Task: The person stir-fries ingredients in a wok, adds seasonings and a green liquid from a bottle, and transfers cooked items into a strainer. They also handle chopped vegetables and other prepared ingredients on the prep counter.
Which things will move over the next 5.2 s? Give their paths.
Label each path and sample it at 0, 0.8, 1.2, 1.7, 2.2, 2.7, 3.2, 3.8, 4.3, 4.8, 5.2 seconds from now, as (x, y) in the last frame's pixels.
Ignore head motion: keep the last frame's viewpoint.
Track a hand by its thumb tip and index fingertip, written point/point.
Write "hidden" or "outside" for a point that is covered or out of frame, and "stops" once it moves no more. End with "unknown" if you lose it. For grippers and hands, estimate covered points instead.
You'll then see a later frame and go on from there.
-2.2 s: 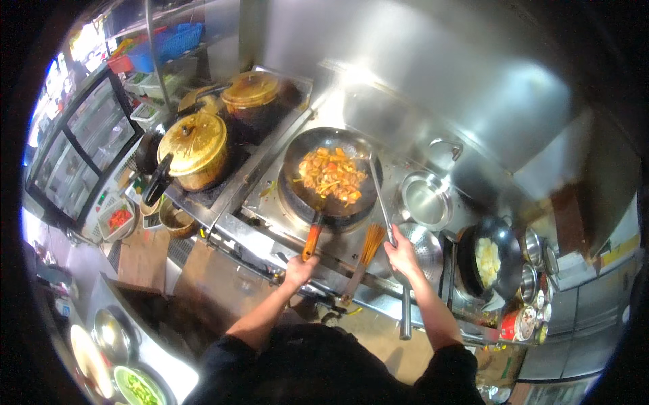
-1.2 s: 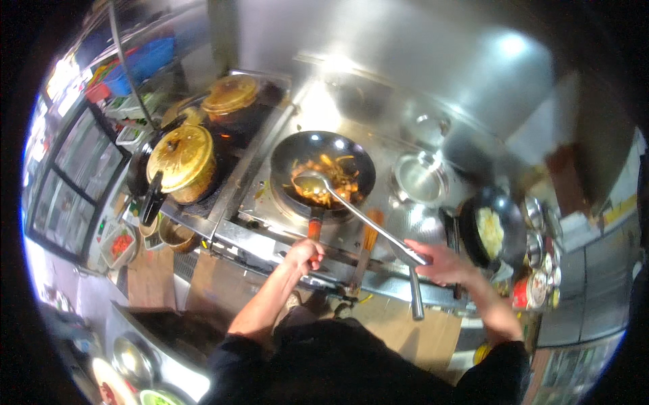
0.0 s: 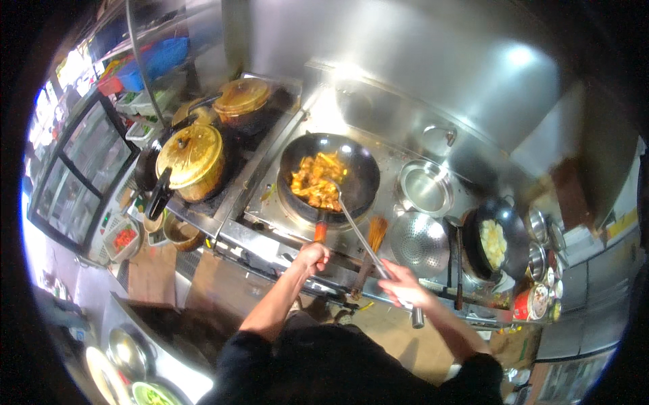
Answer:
black wok with orange handle: (329, 174) (334, 177) (336, 175) (333, 188) (338, 173) stops
long steel ladle: (361, 238) (370, 229) (367, 229) (362, 229) (397, 214) (454, 289) (534, 337) (556, 321) (550, 298) stops
left hand: (327, 253)/(326, 251) (324, 258)/(323, 257) (318, 267)/(319, 265) (315, 285)/(317, 286) (309, 304)/(307, 302) (323, 302)/(325, 294) (374, 306)/(370, 299) (413, 343)/(406, 342) (444, 376)/(438, 381) (476, 363)/(469, 367) (487, 354)/(479, 358)
right hand: (382, 287)/(381, 260) (412, 268)/(402, 247) (403, 274)/(397, 252) (393, 277)/(389, 254) (399, 313)/(402, 298) (431, 371)/(432, 358) (499, 385)/(501, 379) (540, 350)/(541, 347) (545, 324)/(544, 320) stops

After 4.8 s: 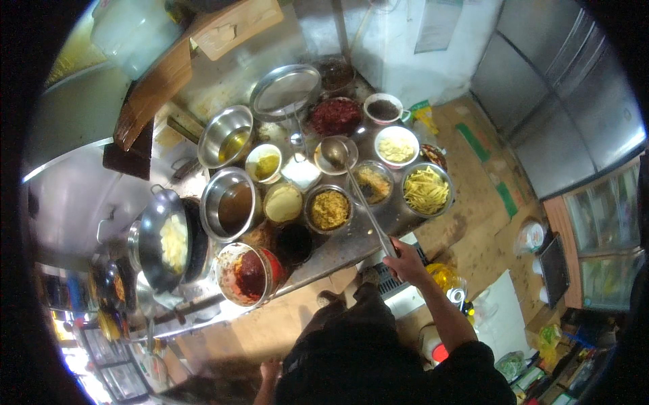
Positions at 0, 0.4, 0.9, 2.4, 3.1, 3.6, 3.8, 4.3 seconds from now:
long steel ladle: (363, 200) (361, 200) (363, 202) (321, 237) (249, 319) (337, 351) (358, 326) (374, 295)
left hand: (279, 357)/(278, 361) (293, 343)/(293, 346) (287, 354)/(287, 357) (309, 346)/(306, 350) (313, 325)/(299, 321) (376, 339)/(369, 344) (390, 319)/(385, 323) (401, 299)/(397, 301)
right hand: (388, 259)/(384, 244) (384, 259)/(380, 246) (389, 267)/(384, 255) (369, 281)/(359, 266) (350, 353)/(341, 348) (355, 259)/(355, 258) (345, 248)/(345, 248) (343, 240)/(342, 237)

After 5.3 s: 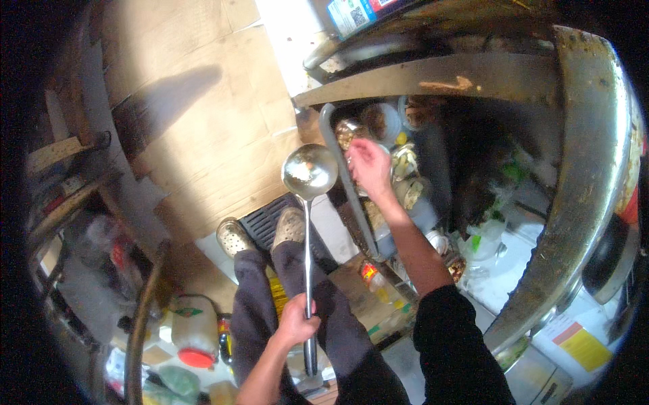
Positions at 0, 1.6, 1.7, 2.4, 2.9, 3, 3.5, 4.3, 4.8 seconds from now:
long steel ladle: (308, 253) (310, 249) (309, 247) (307, 246) (317, 245) (313, 246) (318, 245) (331, 249) (325, 243)
pinch of round brown spices: (352, 157) (317, 155) (317, 153) (313, 152) (330, 154) (324, 155) (328, 154) (346, 157) (339, 153)
right hand: (352, 148)/(349, 146) (410, 170)/(412, 162) (415, 169)/(414, 161) (408, 160)/(406, 155) (416, 158)/(416, 160) (409, 154)/(409, 157) (414, 161)/(412, 158) (415, 156)/(413, 157) (423, 100)/(426, 105)

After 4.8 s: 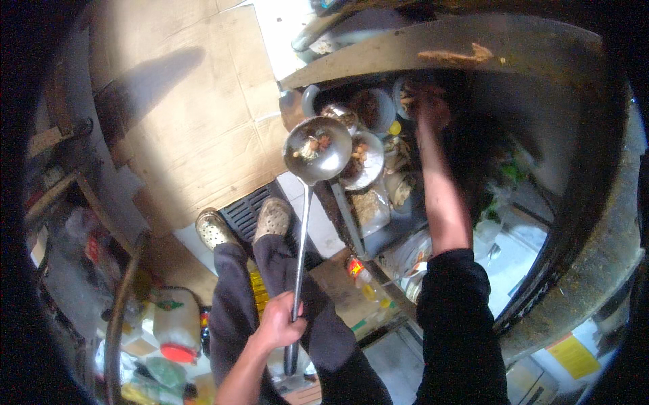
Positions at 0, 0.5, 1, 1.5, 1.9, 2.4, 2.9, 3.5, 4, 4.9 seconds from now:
long steel ladle: (303, 241) (299, 242) (299, 241) (295, 238) (295, 239) (298, 243) (311, 248) (309, 249) (303, 248) (320, 261)
pinch of round brown spices: (320, 142) (315, 139) (314, 139) (308, 135) (310, 135) (315, 140) (334, 151) (335, 154) (327, 150) (352, 175)
piece of cinnamon bark: hidden hidden (433, 92) (393, 188) (386, 205) (360, 168) (346, 156) (395, 171) hidden hidden
right hand: (417, 87)/(420, 93) (431, 112)/(433, 112) (442, 86)/(442, 89) (418, 158)/(410, 157) (404, 167)/(392, 174) (373, 161)/(361, 169) (349, 171)/(349, 155) (386, 168)/(394, 159) (398, 191)/(397, 192) (399, 192)/(398, 197)

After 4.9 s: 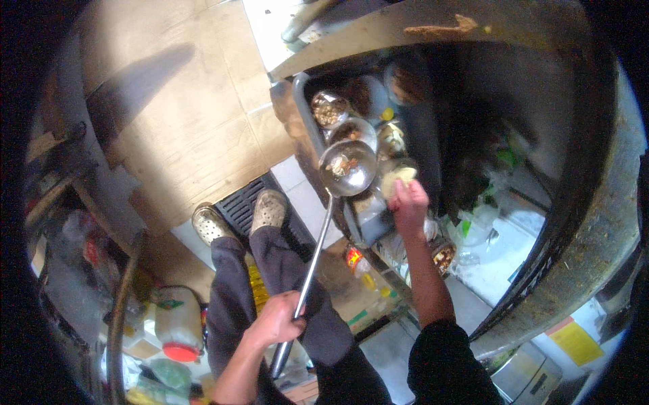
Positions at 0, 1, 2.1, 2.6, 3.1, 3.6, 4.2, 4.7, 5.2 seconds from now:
long steel ladle: (318, 250) (307, 244) (288, 271) (279, 254) (277, 248) (278, 253) (283, 287) (288, 326) outside
bunch of dried bay leaves: (399, 179) (333, 153) (301, 176) (281, 160) (278, 156) (280, 158) (295, 178) (309, 210) hidden
left hand: (299, 320)/(299, 313) (292, 316)/(291, 309) (288, 341)/(283, 334) (289, 334)/(282, 328) (283, 327)/(279, 321) (286, 330)/(280, 322) (288, 359)/(283, 355) (294, 393)/(287, 388) outside
right hand: (396, 180)/(395, 184) (354, 194)/(354, 194) (380, 167)/(381, 161) (382, 143)/(385, 145) (377, 141)/(391, 139) (383, 139)/(393, 143) (338, 177)/(335, 171) (381, 185)/(381, 177) outside

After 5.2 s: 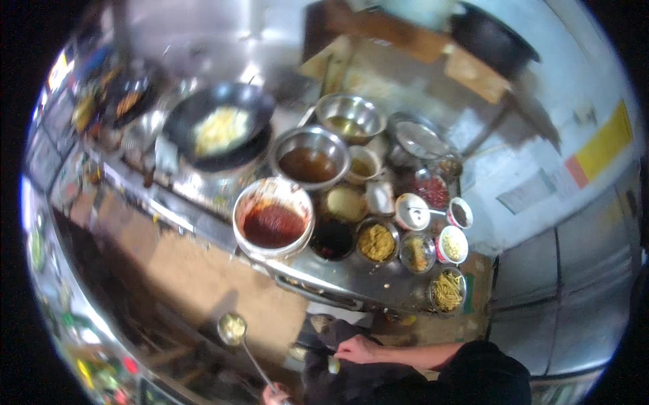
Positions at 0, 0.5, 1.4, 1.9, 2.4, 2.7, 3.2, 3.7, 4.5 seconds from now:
long steel ladle: (255, 362) (197, 329) (196, 269) (211, 269) (183, 284) (142, 284) (100, 277) (63, 171) (119, 114)
fine mesh sieve with wire handle: (422, 140) (432, 134) (355, 111) stops
bunch of dried bay leaves: (234, 328) (187, 291) (217, 159) (201, 158) (162, 199) (125, 215) (86, 222) (61, 139) (121, 110)
pinch of dried red chilies: hidden hidden (398, 156) (414, 151) (458, 141) (273, 133) (89, 223) (61, 144) hidden
left hand: (283, 391)/(277, 382) (251, 328)/(241, 316) (244, 321)/(233, 323) (268, 334)/(250, 328) (210, 340)/(201, 329) (160, 341)/(155, 331) (109, 316)/(107, 311) (67, 186)/(66, 184) (106, 144)/(108, 147)
right hand: (337, 352)/(340, 351) (415, 165)/(403, 172) (393, 159)/(394, 159) (413, 150)/(412, 152) (455, 131)/(458, 136) (271, 125)/(275, 129) (114, 213)/(111, 213) (66, 184)/(66, 195) (112, 140)/(119, 124)

